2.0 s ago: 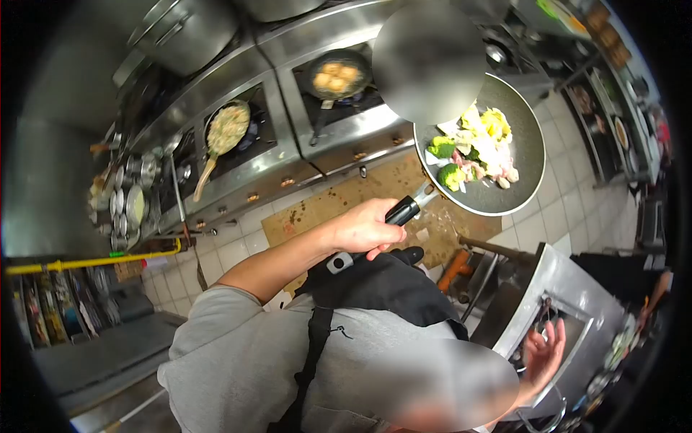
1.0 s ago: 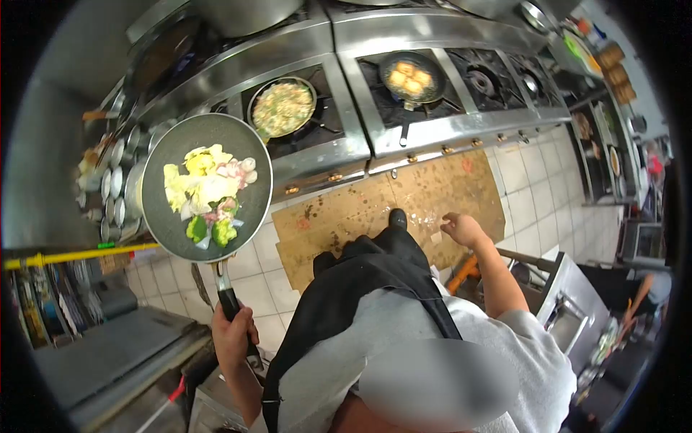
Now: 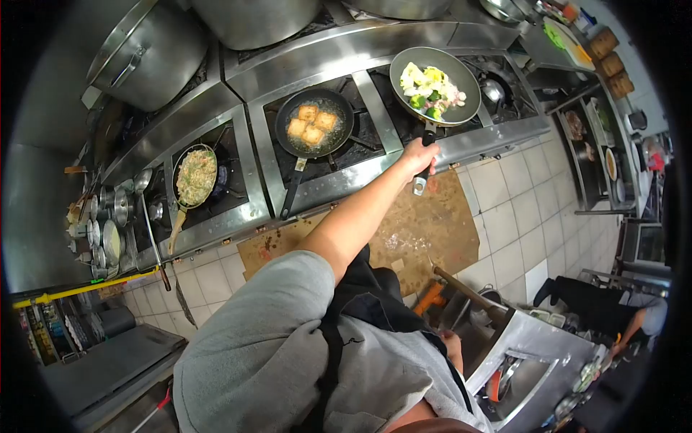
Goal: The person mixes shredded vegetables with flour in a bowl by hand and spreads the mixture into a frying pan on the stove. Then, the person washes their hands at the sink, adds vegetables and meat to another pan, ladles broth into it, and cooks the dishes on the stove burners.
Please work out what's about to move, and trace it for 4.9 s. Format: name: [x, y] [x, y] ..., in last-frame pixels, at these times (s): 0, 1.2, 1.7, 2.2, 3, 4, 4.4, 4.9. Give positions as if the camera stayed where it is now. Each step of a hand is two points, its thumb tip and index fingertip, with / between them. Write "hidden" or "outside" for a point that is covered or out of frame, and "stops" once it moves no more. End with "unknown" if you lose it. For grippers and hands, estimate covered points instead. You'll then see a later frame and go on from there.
gray frying pan with black handle: [435, 88] [440, 85] [440, 85] [440, 84] [131, 205] [121, 176] [119, 170] [116, 170]
long steel ladle: [149, 225] [122, 242] [300, 183] [535, 288] hidden [154, 18] [149, 15] outside
left hand: [439, 147]/[434, 151] [152, 276]/[155, 279] [246, 289]/[255, 270] [449, 148]/[446, 152] [161, 310]/[160, 308] [122, 263]/[123, 263] [116, 255]/[117, 256] [111, 256]/[114, 256]
right hand: [441, 329]/[438, 328] [324, 299]/[335, 294] [259, 235]/[267, 218] [481, 321]/[481, 326] unknown

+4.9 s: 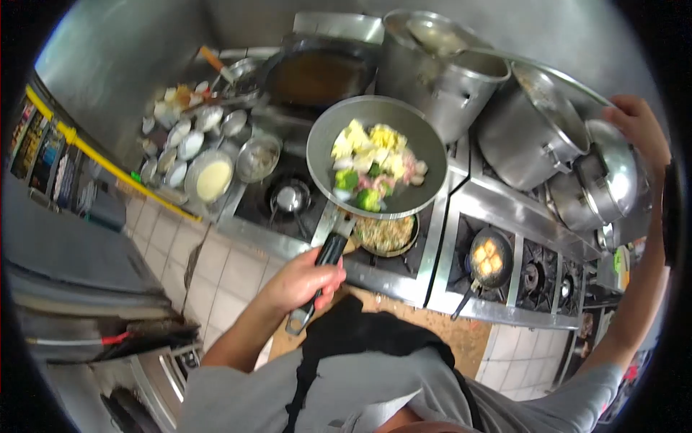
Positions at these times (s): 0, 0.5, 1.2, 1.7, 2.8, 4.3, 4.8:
gray frying pan with black handle: [377, 158] [370, 172] [376, 168] [379, 163] [393, 158] [390, 158] [399, 156]
long steel ladle: [530, 63] [502, 155] [524, 43] [496, 74] [518, 126] [488, 67] [535, 59]
left hand: [342, 270]/[337, 269] [342, 285]/[337, 281] [340, 276]/[335, 276] [346, 269]/[340, 269] [363, 259]/[359, 255] [359, 257]/[355, 252] [366, 258]/[361, 255]
right hand: [608, 116]/[611, 116] [598, 190]/[599, 168] [592, 60]/[586, 46] [524, 78]/[526, 77] [611, 159]/[618, 145] [532, 82]/[539, 77] [607, 106]/[610, 107]

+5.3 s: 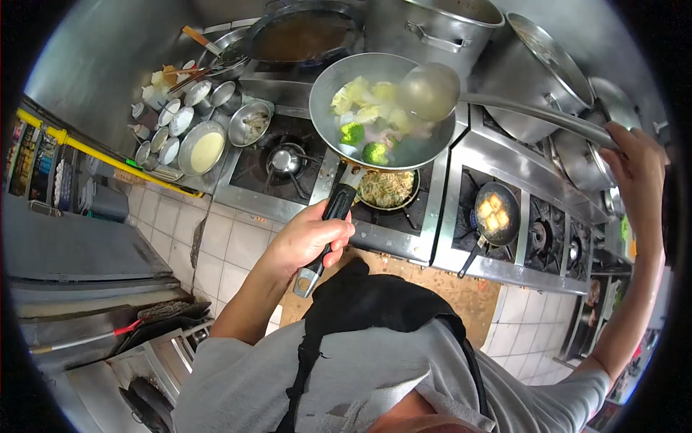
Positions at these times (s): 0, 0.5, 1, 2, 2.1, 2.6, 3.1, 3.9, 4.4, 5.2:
gray frying pan with black handle: [382, 113] [381, 111] [379, 103] [394, 98] [402, 104] [420, 124] [410, 101] [384, 82] [380, 81] [399, 93]
long steel ladle: [521, 109] [582, 3] [476, 6] [539, 12] [552, 23] [556, 77] [540, 13] outside [481, 13] [511, 8]
left hand: [351, 225]/[346, 222] [349, 227]/[344, 225] [346, 218]/[340, 219] [353, 214]/[348, 213] [357, 219]/[352, 217] [374, 237]/[368, 233] [371, 219]/[365, 217] [352, 196]/[346, 193] [350, 197]/[344, 194] [363, 212]/[358, 209]

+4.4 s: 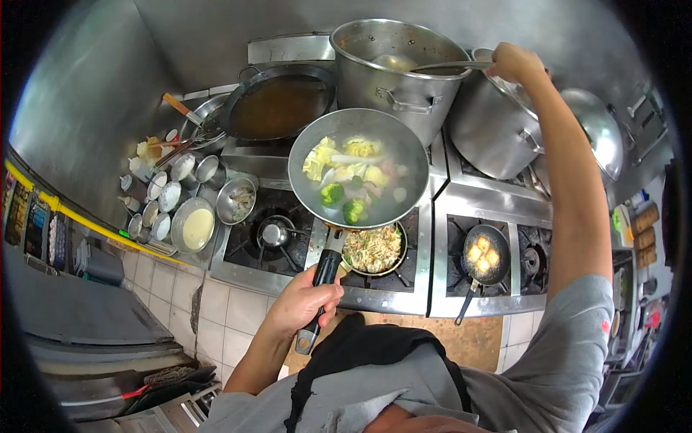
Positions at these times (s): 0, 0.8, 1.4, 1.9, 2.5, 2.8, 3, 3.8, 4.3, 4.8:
gray frying pan with black handle: [358, 169] [372, 174] [362, 172] [355, 173] [351, 177] [353, 175] [357, 177] [434, 242] [522, 266] [553, 265]
long steel ladle: [449, 65] [480, 58] [482, 29] [434, 56] [454, 55] [480, 49] [498, 56] [572, 252] [609, 297] [600, 327]
left hand: [341, 288]/[336, 284] [355, 300]/[350, 297] [352, 295]/[347, 292] [344, 294]/[342, 288] [340, 299]/[336, 294] [341, 302]/[335, 300] [343, 306]/[336, 304] [426, 380]/[420, 379] [500, 371]/[498, 368] [537, 327]/[534, 326]
right hand: [495, 71]/[500, 63] [553, 76]/[561, 81] [512, 26]/[513, 30] [462, 51]/[464, 51] [508, 68]/[511, 61] [559, 77]/[562, 74] [588, 98]/[587, 95] [619, 292]/[625, 274] [621, 342]/[627, 342] [582, 373]/[579, 382]

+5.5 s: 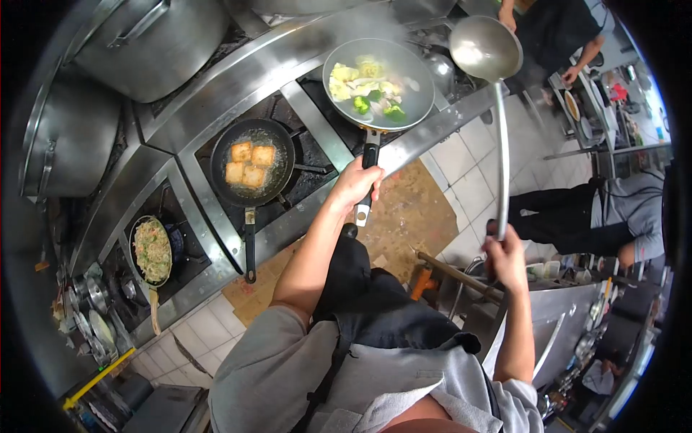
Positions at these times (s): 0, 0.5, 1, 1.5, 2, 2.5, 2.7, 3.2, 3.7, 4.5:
long steel ladle: [503, 146] [403, 132] [399, 134] [391, 138] [489, 230] [521, 394] [510, 391] [467, 203] [422, 154] [118, 327]
left hand: [385, 168]/[381, 169] [368, 170]/[374, 172] [334, 231]/[339, 233] [328, 231]/[334, 235] [340, 265]/[335, 265] [342, 307]/[337, 296] [343, 307]/[336, 297] [277, 334]/[277, 332] [208, 377]/[211, 378] [172, 361]/[175, 363]
right hand: [495, 234]/[495, 233] [422, 192]/[419, 191] [419, 203]/[422, 199] [410, 201]/[408, 198] [488, 300]/[480, 293] [489, 414]/[488, 408] [476, 409]/[487, 405] [466, 266]/[472, 252] [419, 186]/[425, 195] [168, 390]/[170, 378]

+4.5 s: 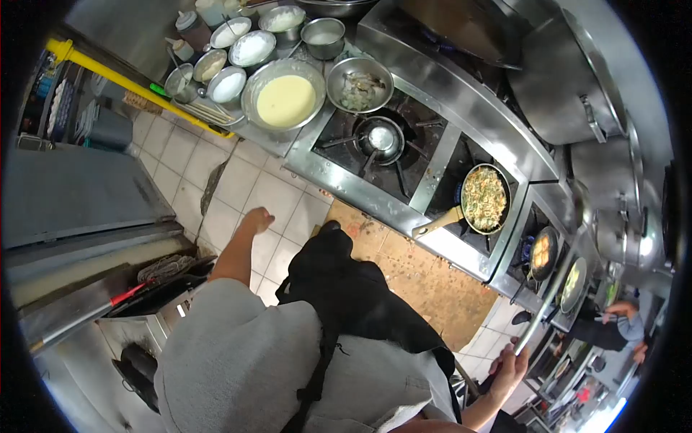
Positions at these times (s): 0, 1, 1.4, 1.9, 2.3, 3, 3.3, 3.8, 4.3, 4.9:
long steel ladle: [554, 287] [381, 156] [380, 157] [380, 157] [380, 157] [380, 157] [380, 157] [380, 157] [380, 157] hidden
green utility lighter: [159, 90] [159, 89] [160, 91] [123, 101] [156, 168] [198, 184] [232, 219] [408, 373] [417, 405] [432, 395]
left hand: [273, 214]/[265, 215] [165, 93]/[154, 85] [165, 90]/[159, 87] [123, 99]/[124, 95] [151, 165]/[154, 160] [193, 187]/[195, 177] [225, 221]/[229, 209] [397, 347]/[395, 352] [480, 343]/[475, 341] [521, 304]/[518, 304]
right hand: [511, 344]/[514, 336] [352, 194]/[373, 190] [350, 212]/[359, 212] [294, 248]/[303, 251] [361, 212]/[372, 216] [365, 209]/[373, 212] [359, 241]/[367, 245] [396, 369]/[408, 348] [407, 402]/[412, 404] [417, 400]/[422, 398]

